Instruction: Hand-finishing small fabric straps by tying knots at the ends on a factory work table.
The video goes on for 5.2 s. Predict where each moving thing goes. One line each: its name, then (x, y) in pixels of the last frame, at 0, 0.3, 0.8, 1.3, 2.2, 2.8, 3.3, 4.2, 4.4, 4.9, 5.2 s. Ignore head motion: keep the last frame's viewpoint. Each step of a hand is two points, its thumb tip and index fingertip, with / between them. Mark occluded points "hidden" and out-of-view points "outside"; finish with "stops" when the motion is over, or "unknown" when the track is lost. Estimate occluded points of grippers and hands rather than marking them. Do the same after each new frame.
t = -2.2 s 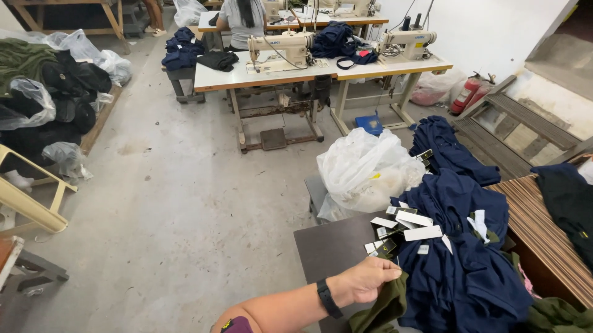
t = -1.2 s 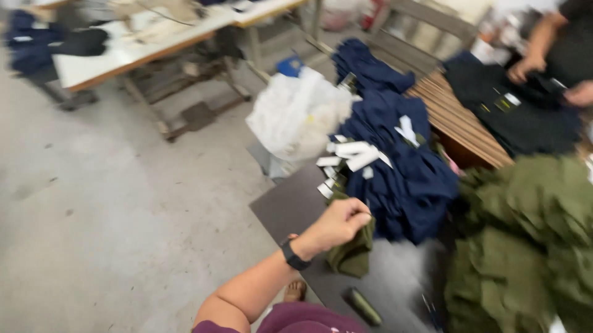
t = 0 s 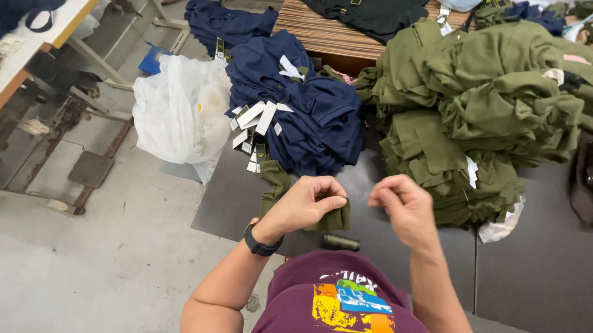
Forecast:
olive green fabric strap: (335, 218) (340, 214) (344, 211) (347, 221) (345, 222) (345, 221) (342, 219) stops
sewing needle with thread: (340, 190) (345, 188) (352, 186) (353, 198) (350, 200) (349, 204) (357, 193) (352, 202) stops
right hand: (380, 187)/(378, 191) (358, 192)/(356, 195) (356, 195)/(349, 194) (354, 208)/(352, 208) (353, 210)/(349, 209) (352, 209)/(349, 209) (365, 200)/(359, 194) (359, 202)/(355, 202) stops

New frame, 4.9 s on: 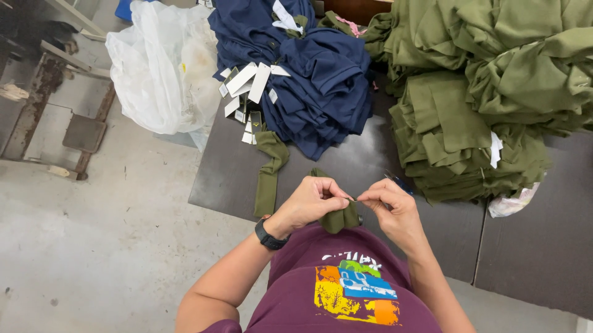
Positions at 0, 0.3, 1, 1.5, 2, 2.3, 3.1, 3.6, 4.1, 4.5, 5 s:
olive green fabric strap: (340, 217) (340, 218) (340, 216) (334, 204) (321, 197) (332, 201) (340, 208) (341, 211) (342, 213) stops
sewing needle with thread: (355, 200) (355, 199) (351, 195) (374, 196) (396, 197) (409, 197) (356, 192) (356, 194) (358, 198) stops
left hand: (348, 203)/(348, 199) (348, 202)/(348, 199) (351, 198)/(348, 195) (338, 187)/(335, 188) (325, 177)/(323, 179) (339, 183)/(336, 186) (349, 190)/(348, 187) (351, 196)/(350, 190) (352, 198)/(352, 193) stops
right hand: (363, 197)/(358, 200) (361, 197)/(358, 200) (355, 201)/(351, 197) (473, 195)/(478, 195) (573, 222)/(574, 222) (426, 203)/(422, 201) (366, 202)/(359, 192) (365, 205)/(358, 196) (364, 204)/(358, 201) stops

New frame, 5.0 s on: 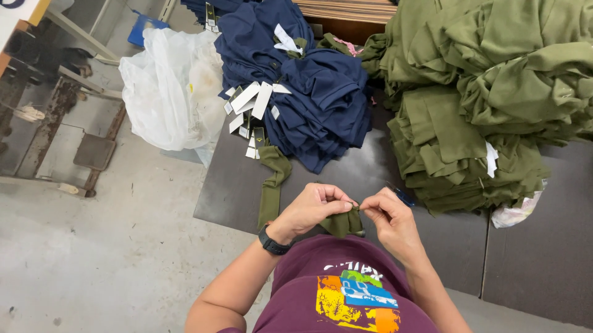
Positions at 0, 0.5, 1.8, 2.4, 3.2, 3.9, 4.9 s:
olive green fabric strap: (343, 222) (342, 219) (324, 195) (341, 207) (344, 210) (343, 212) (345, 219)
sewing needle with thread: (359, 206) (355, 199) hidden (353, 190) (355, 190) (356, 192) (355, 200)
left hand: (353, 205)/(352, 202) (352, 202)/(351, 200) (324, 168)/(324, 169) (350, 188)/(349, 184) (351, 193)/(351, 188) (352, 194)/(352, 190) (348, 202)/(351, 202)

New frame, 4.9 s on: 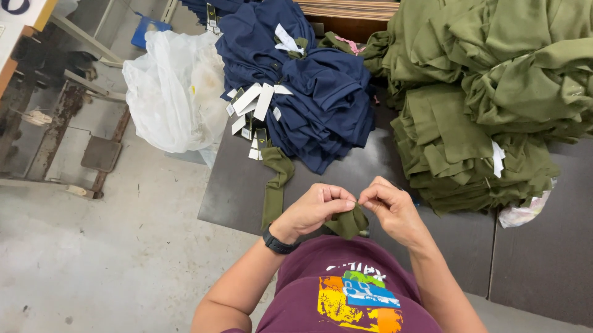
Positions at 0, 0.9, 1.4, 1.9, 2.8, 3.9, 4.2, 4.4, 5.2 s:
olive green fabric strap: (347, 222) (345, 216) (328, 200) (328, 200) (347, 210) (352, 216) (353, 219) stops
sewing needle with thread: (358, 203) (351, 191) hidden hidden (357, 192) (359, 199) (360, 204) stops
left hand: (351, 205)/(353, 204) (352, 193)/(354, 193) (330, 173)/(330, 172) (330, 170)/(331, 167) (353, 191)/(353, 188) (352, 201)/(355, 199) (355, 205)/(357, 205) stops
right hand: (363, 200)/(358, 207) (353, 194)/(348, 196) unknown

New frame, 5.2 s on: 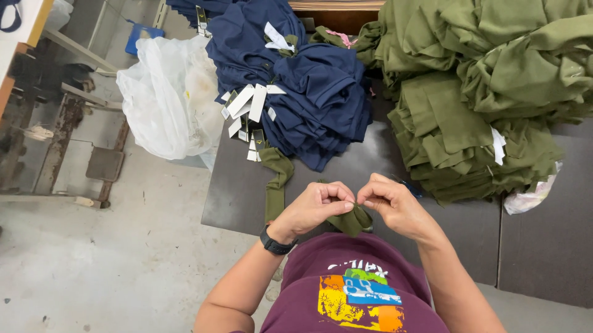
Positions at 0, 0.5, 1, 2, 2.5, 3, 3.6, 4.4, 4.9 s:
olive green fabric strap: (352, 220) (353, 223) (345, 215) (323, 196) (334, 204) (337, 208) (341, 212) (348, 221) (350, 222)
sewing needle with thread: (357, 203) (356, 205) (350, 191) (351, 191) (352, 191) (349, 190) (348, 195) (352, 204) (352, 205)
left hand: (354, 206)/(354, 207) (355, 209)/(357, 210) (350, 197)/(351, 200) (319, 170)/(320, 168) (338, 183)/(339, 180) (343, 189)/(344, 185) (343, 198)/(344, 195) (348, 208)/(349, 208) (348, 211)/(349, 210)
right hand: (362, 199)/(359, 207) (357, 201)/(360, 210) (358, 194)/(351, 195) unknown

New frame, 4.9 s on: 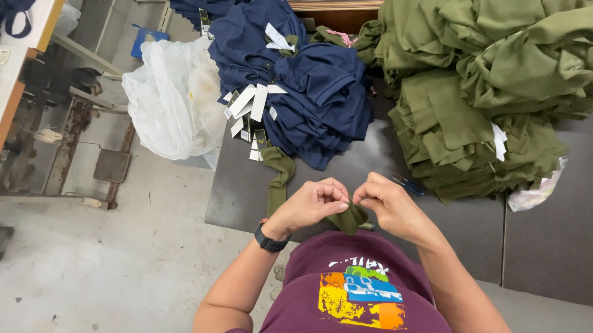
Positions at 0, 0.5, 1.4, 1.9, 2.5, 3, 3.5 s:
sewing needle with thread: (352, 202) (351, 205) (350, 205) (349, 206) (349, 205) (346, 199) (342, 192)
left hand: (348, 207)/(349, 207) (347, 209)/(348, 210) (347, 211)/(348, 212) (348, 210)/(349, 211) (349, 211)/(348, 211) (350, 207)/(349, 210) (345, 193)/(345, 196)
right hand: (361, 200)/(358, 207) (359, 202)/(356, 211) (357, 204)/(354, 212) (354, 204)/(354, 212) (352, 205)/(353, 212) (358, 196)/(358, 200) (347, 192)/(341, 200)

